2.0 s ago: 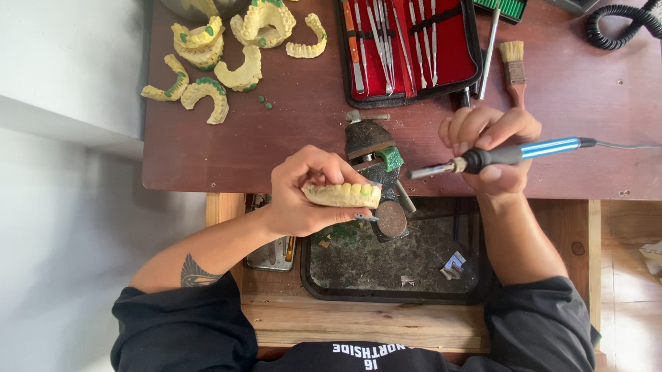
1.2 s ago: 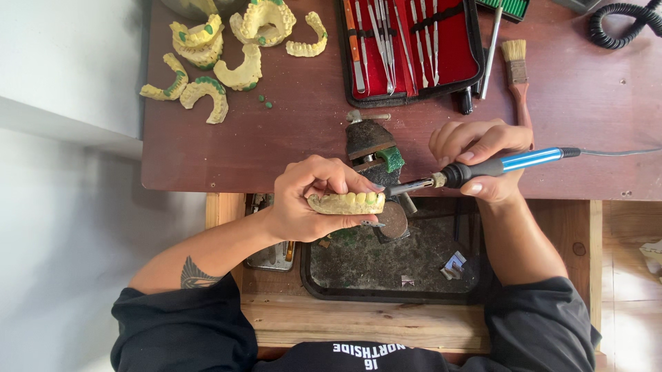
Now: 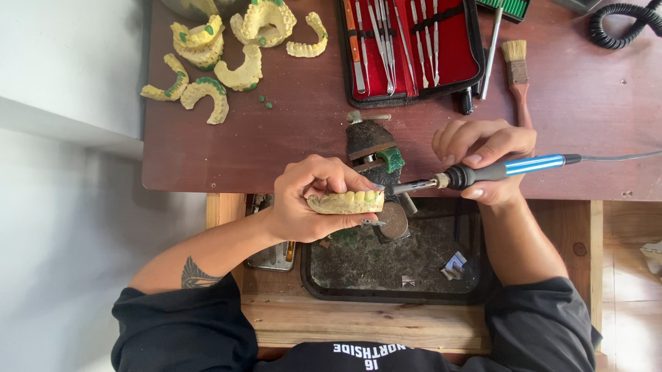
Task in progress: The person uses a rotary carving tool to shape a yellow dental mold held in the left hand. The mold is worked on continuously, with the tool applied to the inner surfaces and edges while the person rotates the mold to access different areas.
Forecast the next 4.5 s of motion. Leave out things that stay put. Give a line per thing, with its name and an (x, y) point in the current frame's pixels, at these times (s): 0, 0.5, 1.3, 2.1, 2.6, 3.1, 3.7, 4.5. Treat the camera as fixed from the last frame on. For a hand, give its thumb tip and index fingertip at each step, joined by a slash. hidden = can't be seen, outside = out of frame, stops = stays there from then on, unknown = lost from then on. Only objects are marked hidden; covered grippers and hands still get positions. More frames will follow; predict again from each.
yellow dental mold: (348, 203) (347, 202) (347, 202) (347, 202) (347, 202) (347, 203) (347, 189) (348, 175)
blue-handled corded electric tool: (486, 173) (484, 174) (485, 174) (484, 177) (484, 176) (486, 174) (505, 144) (509, 138)
left hand: (372, 219)/(342, 195) (372, 216)/(343, 192) (375, 217)/(342, 195) (373, 216)/(341, 194) (374, 217)/(343, 193) (374, 216)/(342, 194) (357, 212)/(345, 175) (348, 206)/(346, 156)
right hand: (461, 198)/(469, 169) (457, 202)/(469, 173) (457, 202)/(470, 173) (455, 204)/(469, 177) (458, 204)/(471, 176) (458, 199)/(470, 172) (487, 162)/(508, 131) (481, 148)/(490, 130)

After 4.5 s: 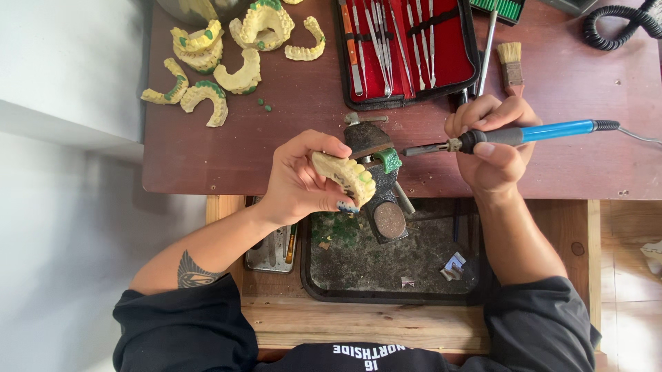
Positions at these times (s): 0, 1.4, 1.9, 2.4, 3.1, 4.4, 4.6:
blue-handled corded electric tool: (505, 137) (503, 138) (508, 147) (484, 166) stops
right hand: (477, 147)/(486, 130) (471, 151)/(482, 129) (485, 166)/(491, 139) (458, 192)/(467, 163) stops

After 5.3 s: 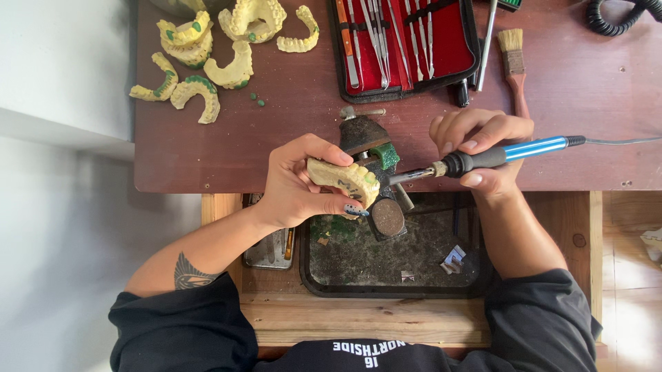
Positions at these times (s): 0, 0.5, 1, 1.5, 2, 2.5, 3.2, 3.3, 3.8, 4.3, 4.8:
blue-handled corded electric tool: (488, 157) (509, 129) (515, 133) (512, 133) (512, 133) (513, 133) (508, 147) (495, 155) (484, 160) stops
left hand: (352, 208)/(347, 158) (351, 209)/(347, 159) (345, 204)/(341, 158) (346, 198)/(344, 158) (347, 197)/(341, 161) (345, 193)/(341, 159) stops
right hand: (463, 184)/(468, 152) (488, 149)/(507, 115) (483, 145)/(490, 124) (479, 145)/(486, 125) (480, 145)/(487, 126) (479, 145)/(487, 126) (481, 167)/(491, 136) (464, 183)/(478, 148) (450, 186)/(466, 155) stops

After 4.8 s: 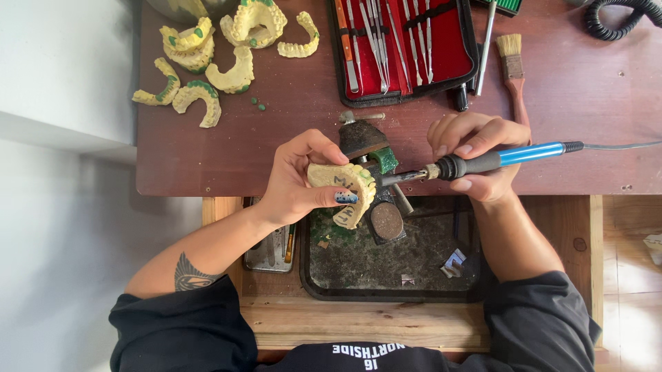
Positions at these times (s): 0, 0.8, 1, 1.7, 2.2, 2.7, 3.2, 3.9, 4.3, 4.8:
blue-handled corded electric tool: (482, 162) (482, 161) (481, 161) (495, 155) (510, 141) (508, 143) (508, 143) (504, 154) (488, 166) (487, 166)
right hand: (449, 189)/(464, 158) (452, 187)/(463, 156) (451, 185)/(463, 155) (465, 180)/(477, 147) (480, 156)/(491, 133) (476, 154)/(489, 135) (477, 154)/(488, 135) (475, 175)/(486, 147) (454, 194)/(470, 163) (450, 193)/(468, 165)

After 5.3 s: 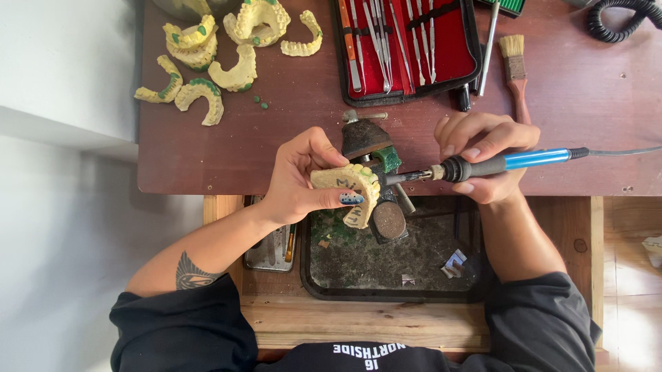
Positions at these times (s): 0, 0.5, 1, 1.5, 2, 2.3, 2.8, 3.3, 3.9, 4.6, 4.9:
blue-handled corded electric tool: (487, 165) (487, 164) (491, 164) (509, 144) (506, 146) (507, 146) (507, 147) (510, 146) (482, 172) stops
left hand: (354, 196)/(344, 163) (353, 196)/(343, 164) (352, 197)/(343, 163) (346, 199)/(338, 167) (348, 200)/(340, 169) (349, 202)/(343, 170) (347, 206)/(338, 169) stops
right hand: (451, 192)/(469, 163) (452, 191)/(469, 162) (455, 190)/(473, 159) (480, 158)/(489, 136) (477, 159)/(487, 138) (477, 159)/(489, 137) (477, 160)/(488, 139) (481, 160)/(492, 137) (451, 198)/(465, 169) stops

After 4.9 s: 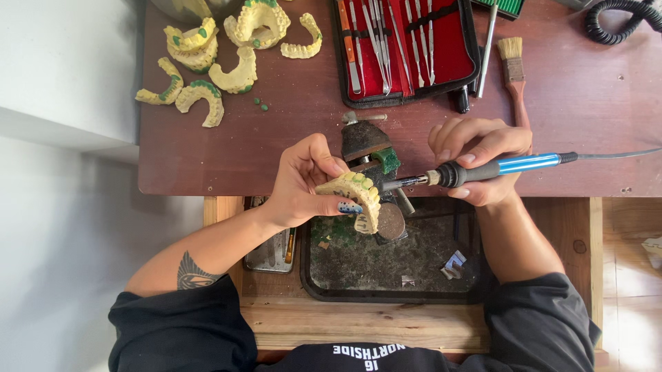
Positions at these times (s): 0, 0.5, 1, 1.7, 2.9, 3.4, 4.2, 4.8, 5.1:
blue-handled corded electric tool: (480, 170) (483, 171) (481, 171) (483, 170) (503, 143) (502, 145) (510, 148) (481, 170) (480, 170)
right hand: (448, 198)/(466, 169) (451, 198)/(468, 169) (448, 197)/(466, 170) (448, 196)/(467, 169) (474, 164)/(484, 136) (471, 165)/(483, 138) (480, 168)/(494, 140) (451, 197)/(467, 168) (449, 197)/(466, 169)

